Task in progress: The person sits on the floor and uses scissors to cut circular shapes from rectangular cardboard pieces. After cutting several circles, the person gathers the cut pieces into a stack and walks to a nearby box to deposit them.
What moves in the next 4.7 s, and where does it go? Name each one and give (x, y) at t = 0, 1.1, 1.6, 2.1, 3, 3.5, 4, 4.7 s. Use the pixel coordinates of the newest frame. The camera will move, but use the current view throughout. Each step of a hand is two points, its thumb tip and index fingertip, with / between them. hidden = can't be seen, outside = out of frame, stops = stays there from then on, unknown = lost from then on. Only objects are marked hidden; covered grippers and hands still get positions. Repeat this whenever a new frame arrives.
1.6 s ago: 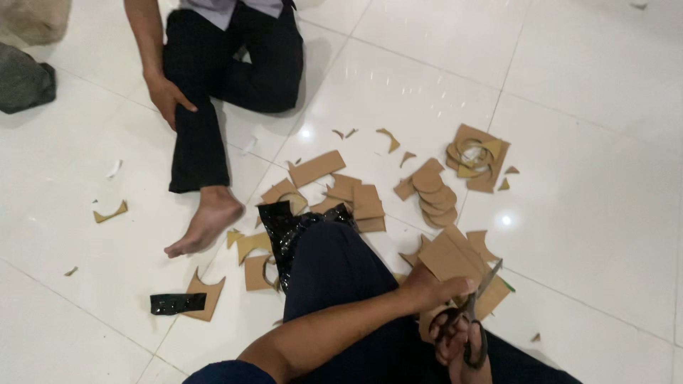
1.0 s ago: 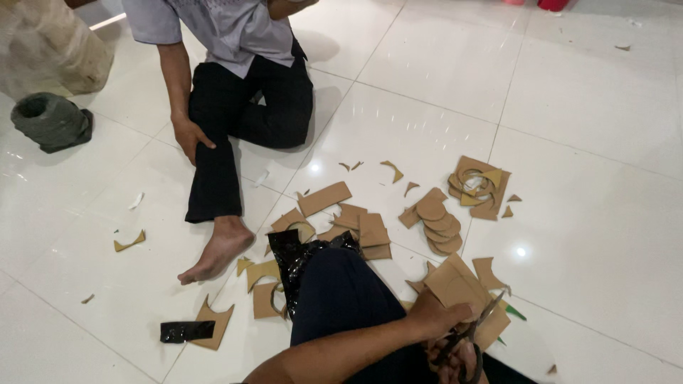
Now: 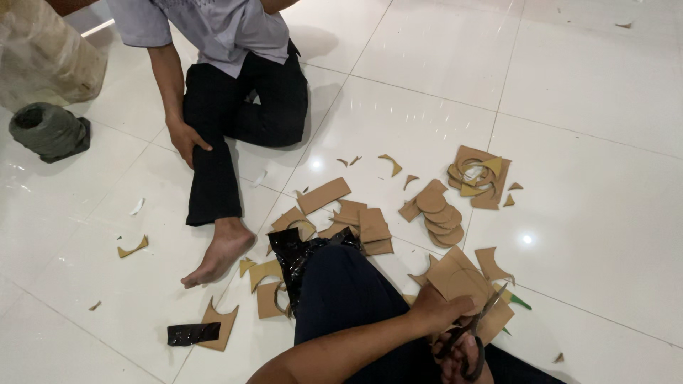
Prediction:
black-handled scissors: (475, 322) (475, 323) (478, 325) (476, 318) (484, 324) (484, 328) (481, 340) (475, 318)
left hand: (472, 304)/(468, 286) (471, 303)/(468, 285) (475, 299)/(471, 291) (473, 291)/(465, 278) (476, 308)/(471, 306) (475, 309)/(471, 299) (472, 296)/(472, 301) (475, 283)/(470, 272)
right hand: (470, 335)/(447, 331) (472, 336)/(444, 336) (467, 334)/(450, 339) (463, 330)/(446, 333) (485, 343)/(471, 329) (480, 341)/(459, 342) (465, 334)/(454, 337) (468, 337)/(451, 336)

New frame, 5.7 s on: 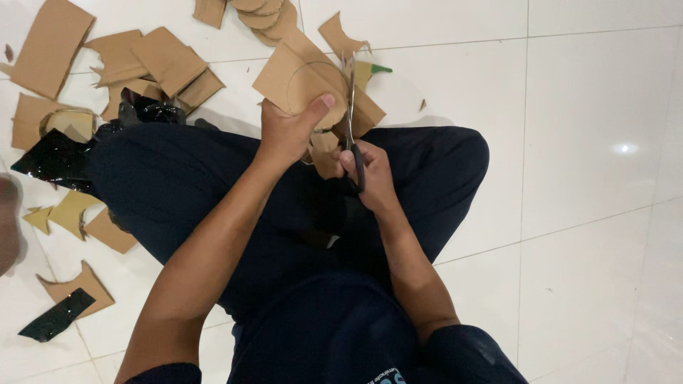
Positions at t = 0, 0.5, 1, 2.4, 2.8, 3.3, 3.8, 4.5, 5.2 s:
black-handled scissors: (349, 133) (346, 137) (353, 134) (341, 138) (372, 133) (369, 150) (370, 141) (339, 137) (338, 133)
brown cardboard piece with traced circle: (312, 91) (309, 90) (315, 95) (321, 83) (354, 84) (341, 111) (353, 93) (315, 88) (308, 88)
left hand: (331, 97)/(324, 81) (323, 93)/(320, 86) (330, 101)/(322, 86) (308, 85)/(311, 81) (284, 129)/(198, 30) outside (308, 89)/(315, 71) (327, 107)/(326, 102) (322, 102)/(318, 93)
right hand: (342, 151)/(335, 158) (339, 155)/(331, 158) (352, 155)/(340, 159) (332, 149)/(324, 163) (366, 155)/(348, 161) (365, 183)/(346, 182) (364, 160)/(347, 165) (334, 159)/(322, 164) (325, 151)/(322, 151)

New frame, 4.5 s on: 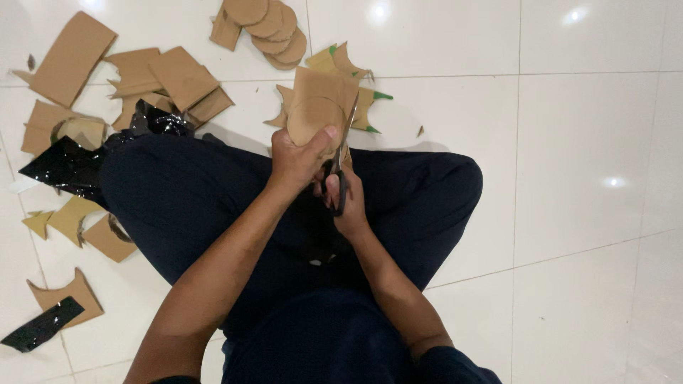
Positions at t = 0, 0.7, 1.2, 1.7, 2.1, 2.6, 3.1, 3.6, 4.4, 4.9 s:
black-handled scissors: (339, 159) (338, 155) (341, 158) (349, 167) (341, 164) (343, 168) (350, 170) (332, 170) (353, 168) (340, 169)
brown cardboard piece with traced circle: (319, 113) (320, 111) (313, 118) (323, 126) (328, 120) (326, 126) (324, 131) (308, 130) (323, 132) (309, 131)
left hand: (329, 131)/(328, 126) (325, 126)/(322, 117) (328, 129)/(324, 116) (330, 130)/(329, 122) (338, 136)/(335, 125) (338, 136)/(334, 120) (340, 138)/(334, 124) (323, 125)/(319, 113) (339, 141)/(335, 127) (322, 130)/(321, 123)
right hand: (334, 179)/(322, 184) (325, 171)/(322, 171) (341, 186)/(327, 187) (333, 187)/(332, 186) (335, 192)/(330, 194) (342, 190)/(328, 191) (339, 186)/(338, 200) (323, 183)/(324, 196) (350, 193)/(344, 202) (332, 194)/(327, 198)

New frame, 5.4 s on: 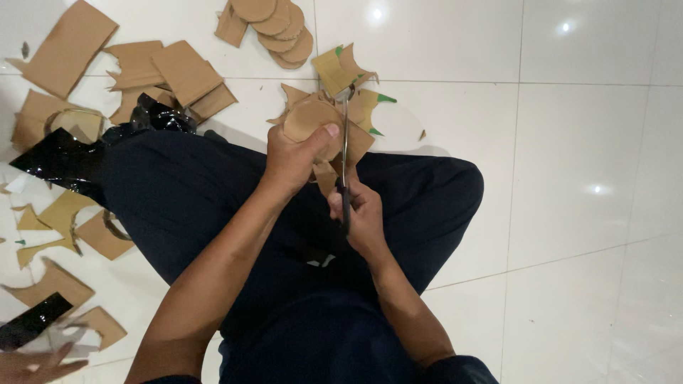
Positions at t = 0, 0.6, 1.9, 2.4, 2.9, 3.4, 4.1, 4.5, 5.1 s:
black-handled scissors: (345, 171) (358, 174) (361, 169) (389, 142) (498, 180) (466, 272) (440, 347) (441, 363) (475, 91)
brown cardboard piece with traced circle: (313, 127) (328, 136) (315, 156) (278, 54) (272, 33) (266, 12) stops
left hand: (334, 130)/(333, 122) (350, 145)/(345, 135) (344, 161)/(344, 153) (300, 62)/(287, 55) (196, 242)/(168, 222) outside (216, 362)/(190, 364) (195, 359)/(174, 362) outside
right hand: (333, 193)/(334, 203) (346, 198)/(346, 204) (361, 181)/(361, 196) (383, 155)/(369, 165) (471, 190)/(467, 178) (427, 279)/(429, 286) (418, 361)/(420, 373) (398, 368)/(406, 383) (451, 117)/(484, 124)

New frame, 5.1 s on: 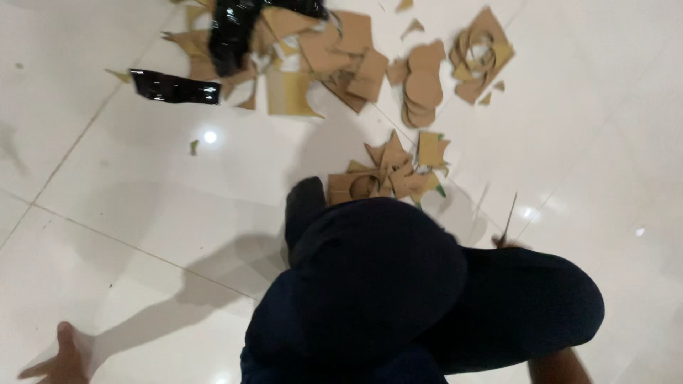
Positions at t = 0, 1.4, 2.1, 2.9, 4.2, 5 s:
black-handled scissors: (504, 237) (489, 190) stops
stack of cardboard discs: (423, 98) (423, 98) (423, 98) (397, 100) (387, 135) (400, 146)
pile of curved cardboard offcuts: (391, 176) (399, 168) (310, 104) (300, 106) stops
left hand: (68, 309)/(47, 344) (375, 202)/(394, 167) (282, 116)/(289, 69) (388, 144)/(377, 111) (395, 145)/(383, 118) (428, 156)/(412, 97)
right hand: (478, 240)/(493, 261) (413, 182)/(435, 143) (363, 109)/(382, 84) (392, 101)/(419, 77) (397, 130)/(411, 120) (422, 127)/(394, 124)

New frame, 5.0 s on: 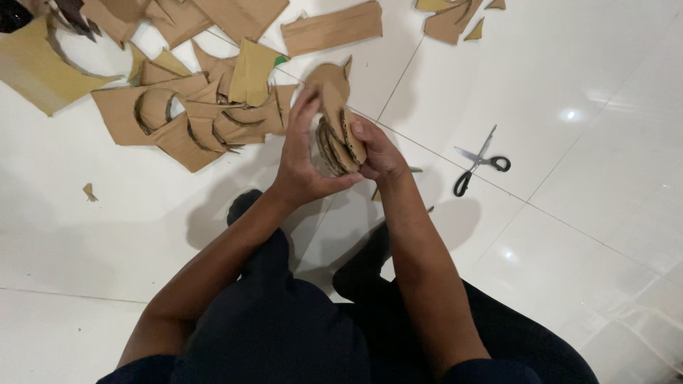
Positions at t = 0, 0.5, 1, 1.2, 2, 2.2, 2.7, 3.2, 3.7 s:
stack of cardboard discs: (339, 141) (324, 133) (307, 158) (303, 156) (308, 158) (309, 159) (294, 181) (305, 167) (343, 131)
small cardboard scrap with two green tips: (390, 186) (390, 186) (390, 186) (390, 186) (390, 186) (390, 186) (399, 195) (413, 20) (403, 31)
single cardboard disc: (328, 81) (328, 81) (323, 94) (342, 83) (313, 162) (314, 164) (303, 184) (304, 174) (330, 147)
left hand: (357, 176)/(312, 103) (328, 141)/(316, 106) (300, 172)/(303, 137) (299, 168)/(302, 142) (289, 155)/(305, 128) (303, 170)/(310, 131) (293, 195)/(292, 143) (292, 183)/(295, 124) (320, 157)/(316, 98)
right hand: (354, 123)/(324, 115) (336, 126)/(327, 108) (322, 111)/(333, 68) (347, 65)/(345, 73) (322, 148)/(309, 130) (319, 153)/(310, 128) (409, 183)/(402, 171) (482, 124)/(493, 104) (472, 195)/(503, 163)

